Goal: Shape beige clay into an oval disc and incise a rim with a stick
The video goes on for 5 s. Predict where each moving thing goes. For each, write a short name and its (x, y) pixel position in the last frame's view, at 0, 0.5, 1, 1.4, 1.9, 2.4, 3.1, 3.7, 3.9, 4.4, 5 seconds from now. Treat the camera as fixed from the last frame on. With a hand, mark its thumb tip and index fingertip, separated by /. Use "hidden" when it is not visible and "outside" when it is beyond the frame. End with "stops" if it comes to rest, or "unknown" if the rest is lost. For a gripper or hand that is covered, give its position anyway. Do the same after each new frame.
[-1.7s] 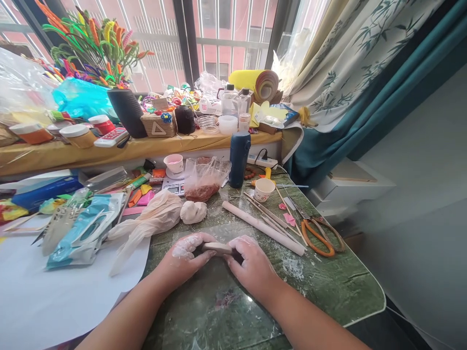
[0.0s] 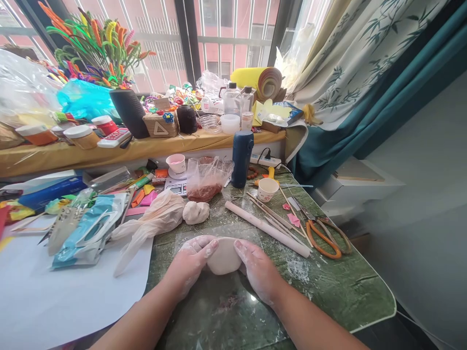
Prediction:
left hand: (221, 241)/(225, 244) (224, 245)/(217, 250) (221, 243)/(223, 247) (227, 261)/(225, 253) (227, 259)/(225, 251) (226, 261)/(226, 254) (221, 248)/(220, 243) (224, 273)/(225, 262) (220, 257)/(220, 250) (223, 252)/(225, 251) (225, 251)/(225, 255)
right hand: (235, 242)/(219, 242) (225, 254)/(215, 242) (224, 257)/(210, 250) (217, 276)/(207, 251) (225, 260)/(219, 254) (228, 261)/(225, 259) (225, 262)/(228, 265) (229, 269)/(225, 260) (229, 266)/(223, 262) (230, 256)/(228, 265) (230, 256)/(228, 258)

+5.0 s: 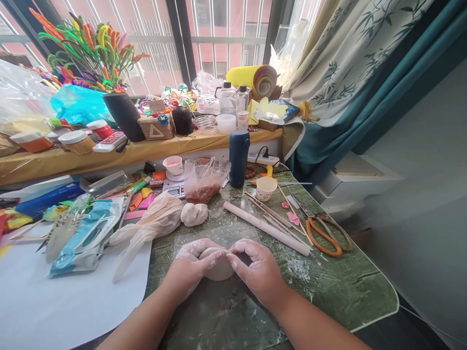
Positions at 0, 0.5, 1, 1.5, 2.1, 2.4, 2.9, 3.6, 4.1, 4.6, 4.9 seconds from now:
beige clay disc: (218, 264) (218, 264) (225, 260) (231, 255) (224, 255) (226, 255) (224, 241) (220, 274) (219, 268) (220, 268) (219, 263)
left hand: (223, 253)/(224, 257) (223, 252)/(224, 255) (224, 248)/(227, 249) (227, 262)/(225, 253) (218, 256)/(219, 247) (219, 256)/(218, 248) (217, 242)/(210, 239) (225, 278)/(224, 274) (227, 274)/(226, 264) (227, 268)/(230, 266) (225, 268)/(227, 257)
right hand: (229, 258)/(227, 259) (226, 260)/(226, 259) (229, 251)/(226, 254) (229, 254)/(226, 255) (225, 264)/(224, 262) (227, 262)/(226, 263) (225, 259)/(224, 250) (219, 290)/(218, 295) (223, 282)/(223, 281) (226, 281)/(228, 281) (226, 271)/(230, 278)

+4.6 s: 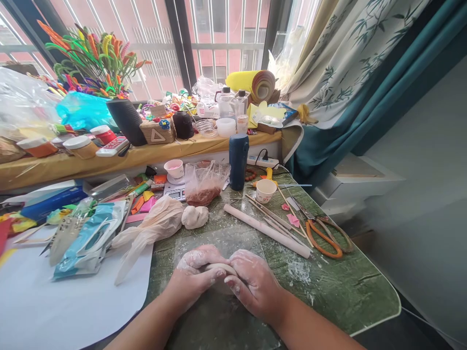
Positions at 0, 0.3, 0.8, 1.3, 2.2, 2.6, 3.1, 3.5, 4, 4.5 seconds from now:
beige clay disc: (220, 270) (220, 266) (221, 270) (221, 270) (225, 261) (227, 256) (224, 256) (224, 257) (221, 256) (221, 253)
left hand: (227, 270)/(230, 268) (225, 270)/(227, 259) (228, 280)/(234, 263) (221, 274)/(227, 262) (219, 260)/(213, 255) (219, 260)/(224, 255) (219, 260)/(223, 248) (216, 260)/(221, 250) (216, 259)/(218, 250) (216, 256)/(217, 246)
right hand: (226, 283)/(229, 284) (226, 273)/(230, 280) (223, 278)/(229, 281) (221, 275)/(226, 277) (225, 268)/(234, 276) (225, 264)/(227, 261) (224, 267)/(226, 264) (226, 263)/(227, 262) (228, 262)/(226, 261) (229, 260)/(228, 261)

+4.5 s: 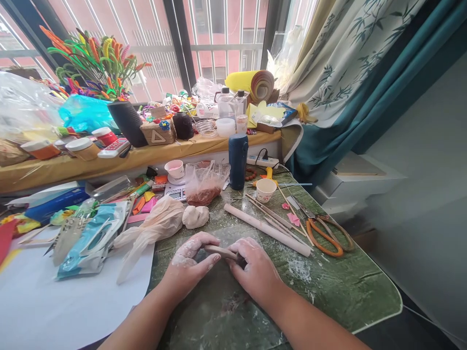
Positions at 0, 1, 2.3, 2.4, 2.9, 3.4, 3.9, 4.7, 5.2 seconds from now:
beige clay disc: (221, 252) (219, 252) (222, 258) (222, 257) (222, 256) (221, 258) (220, 253) (229, 226) (224, 227)
left hand: (216, 255)/(217, 245) (215, 252)/(218, 245) (223, 259)/(230, 262) (221, 257)/(227, 257) (223, 261)/(227, 256) (217, 257)/(218, 249) (218, 259)/(218, 247) (212, 241)/(211, 228) (212, 242)/(212, 224)
right hand: (230, 259)/(228, 259) (226, 262)/(226, 266) (221, 266)/(224, 265) (222, 264)/(224, 267) (225, 263)/(226, 266) (224, 263)/(225, 266) (227, 262)/(226, 262) (237, 230)/(233, 229) (233, 232)/(228, 232)

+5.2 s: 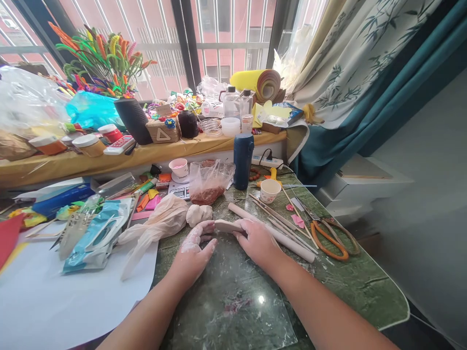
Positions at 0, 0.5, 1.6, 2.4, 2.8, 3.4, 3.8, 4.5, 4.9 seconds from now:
beige clay disc: (228, 227) (233, 231) (227, 233) (226, 234) (230, 237) stops
left hand: (216, 241)/(216, 224) (218, 247)/(221, 228) (217, 241)/(219, 232) (216, 240)/(218, 236) (217, 243)/(222, 238) (215, 243)/(218, 232) (217, 244)/(219, 234) stops
right hand: (237, 232)/(232, 232) (242, 234)/(235, 226) (238, 233)/(232, 224) (235, 239)/(230, 234) (235, 240)/(231, 238) stops

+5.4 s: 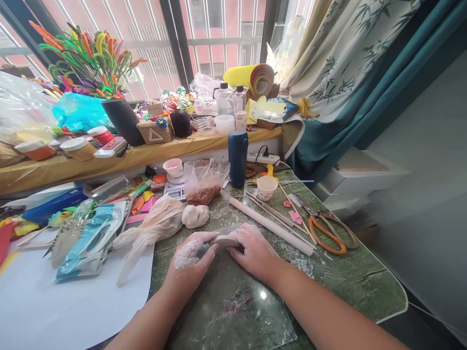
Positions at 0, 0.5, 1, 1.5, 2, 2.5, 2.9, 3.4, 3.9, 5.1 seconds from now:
beige clay disc: (225, 241) (227, 239) (227, 237) (225, 240) (224, 236) (224, 240) (222, 247) (221, 249) (221, 252) (225, 244)
left hand: (214, 246)/(218, 237) (217, 249)/(222, 243) (216, 247)/(218, 241) (215, 247)/(218, 241) (219, 248)/(218, 241) (213, 247)/(218, 240) (214, 253)/(227, 239) (213, 256)/(215, 252) (223, 261)/(220, 246) (217, 251)/(218, 233)
right hand: (229, 248)/(229, 248) (234, 241)/(230, 234) (232, 246)/(227, 235) (230, 249)/(225, 233) (230, 247)/(226, 234) (230, 244)/(226, 239) (227, 254)/(223, 245) (231, 255)/(228, 249) (228, 254)/(220, 248) (229, 249)/(223, 243)

